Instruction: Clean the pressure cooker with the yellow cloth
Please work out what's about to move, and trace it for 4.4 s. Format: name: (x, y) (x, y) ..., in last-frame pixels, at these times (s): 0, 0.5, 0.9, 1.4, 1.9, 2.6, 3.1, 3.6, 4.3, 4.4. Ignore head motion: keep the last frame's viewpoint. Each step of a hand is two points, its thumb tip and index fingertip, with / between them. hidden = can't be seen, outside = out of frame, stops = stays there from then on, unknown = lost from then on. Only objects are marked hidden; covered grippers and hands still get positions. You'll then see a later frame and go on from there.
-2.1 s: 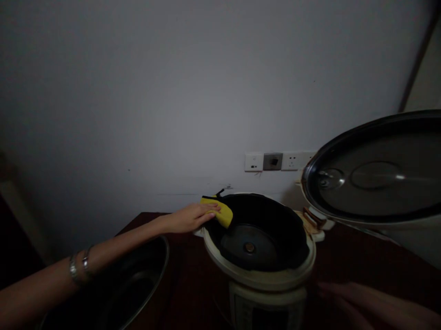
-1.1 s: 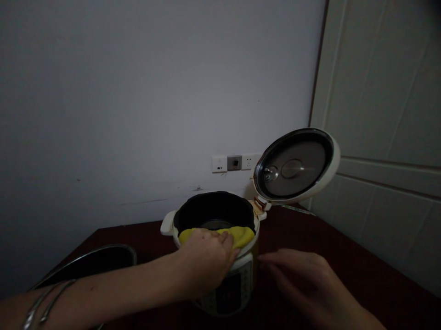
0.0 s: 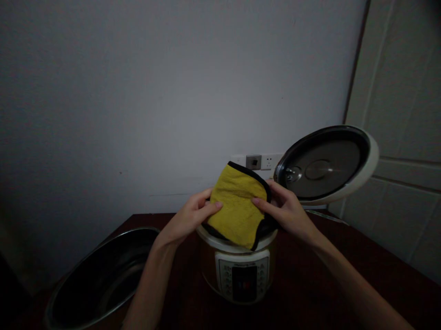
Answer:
yellow cloth with black trim: (239, 205) (232, 217) (225, 172) (195, 191) (189, 204) (192, 195) (185, 210) (187, 206) (207, 218) (211, 220)
left hand: (225, 204)/(232, 195) (211, 208)/(220, 212) (188, 187)/(192, 185) (182, 200)/(184, 195) (176, 204)/(184, 199) (174, 206)/(182, 200) (174, 205)/(184, 198) (184, 202)/(188, 197) (194, 205)/(195, 201) (194, 207)/(195, 201)
right hand: (253, 199)/(249, 190) (248, 203)/(239, 198) (224, 175)/(223, 166) (203, 193)/(196, 192) (196, 208)/(196, 210) (196, 196)/(195, 197) (191, 214)/(190, 216) (196, 208)/(192, 209) (198, 240)/(200, 242) (200, 244)/(202, 243)

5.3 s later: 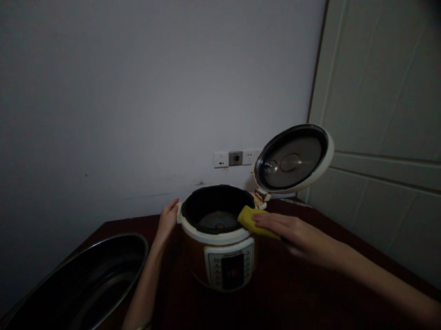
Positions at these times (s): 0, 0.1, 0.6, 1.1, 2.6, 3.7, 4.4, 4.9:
yellow cloth with black trim: (255, 221) (263, 204) (258, 200) (250, 231) (201, 222) (239, 173) (243, 186) (248, 189)
left hand: (178, 206)/(180, 201) (179, 205)/(181, 198) (181, 197)/(185, 197) (182, 196)/(187, 201) (184, 197)/(188, 203) stops
right hand: (285, 236)/(253, 223) (286, 222)/(259, 206) (270, 215)/(259, 211) (261, 263)/(239, 241) (188, 247)/(186, 233) (244, 177)/(236, 171) (247, 190)/(244, 188) (256, 200)/(248, 195)

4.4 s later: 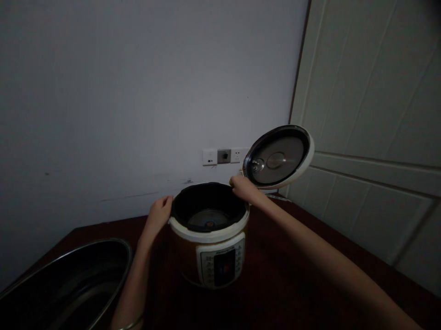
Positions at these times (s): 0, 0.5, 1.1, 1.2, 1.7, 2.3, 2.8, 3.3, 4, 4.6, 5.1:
yellow cloth with black trim: (233, 183) (237, 186) (256, 176) (259, 174) (254, 191) (237, 184) (242, 190) (252, 201) (242, 189) (252, 200) (243, 180)
left hand: (173, 196)/(177, 202) (174, 196)/(177, 202) (171, 188)/(171, 184) (178, 180)/(178, 169) (241, 180)/(250, 176) (231, 182)/(239, 179) (238, 194)/(248, 189) (244, 200)/(258, 201) (233, 187)/(247, 189) (241, 195)/(256, 202) (235, 177)/(249, 182)
right hand: (236, 187)/(233, 185) (245, 196)/(238, 192) (260, 183)/(254, 166) (263, 176)/(261, 161) (256, 176)/(245, 166) (280, 224)/(274, 221) (275, 233)/(270, 230) (274, 234)/(270, 233) (274, 235)/(269, 235) stops

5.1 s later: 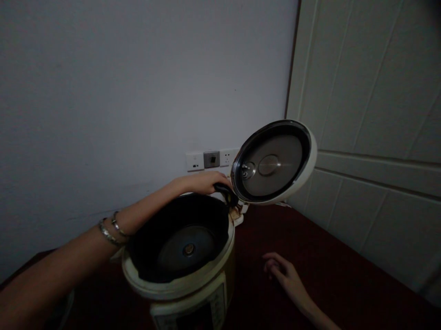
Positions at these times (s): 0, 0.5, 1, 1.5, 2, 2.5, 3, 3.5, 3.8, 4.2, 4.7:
yellow cloth with black trim: (227, 194) (229, 208) (237, 229) (231, 203) (236, 224) (252, 235) (281, 228) (277, 270) (265, 240) (247, 225) (249, 226)
left hand: (217, 190)/(234, 196) (217, 203)/(237, 211) (224, 220)/(245, 231) (219, 196)/(238, 199) (222, 214)/(243, 222) (228, 222)/(255, 228) (288, 228)/(288, 215) (213, 257)/(219, 245) (217, 273)/(229, 258) (216, 278)/(231, 265) (218, 282)/(232, 268)
right hand: (267, 264)/(262, 259) (267, 265)/(262, 257) (267, 266)/(261, 258) (267, 270)/(260, 261) (267, 274)/(258, 264) (267, 248)/(261, 246) (283, 249)/(275, 218) (275, 254)/(270, 246) (269, 248)/(267, 229) (258, 231)/(249, 218) (259, 236)/(249, 221)

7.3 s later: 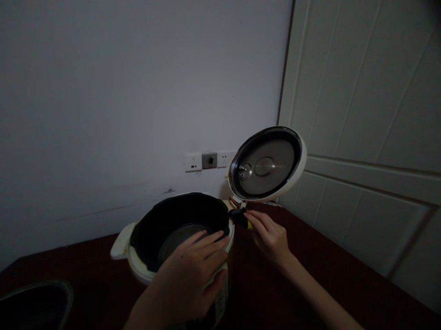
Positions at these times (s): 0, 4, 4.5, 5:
yellow cloth with black trim: (240, 218) (188, 184) (199, 188) (174, 191)
left hand: (222, 271)/(235, 258) (186, 185)/(190, 185) (190, 192)/(198, 191) (167, 196)/(175, 193)

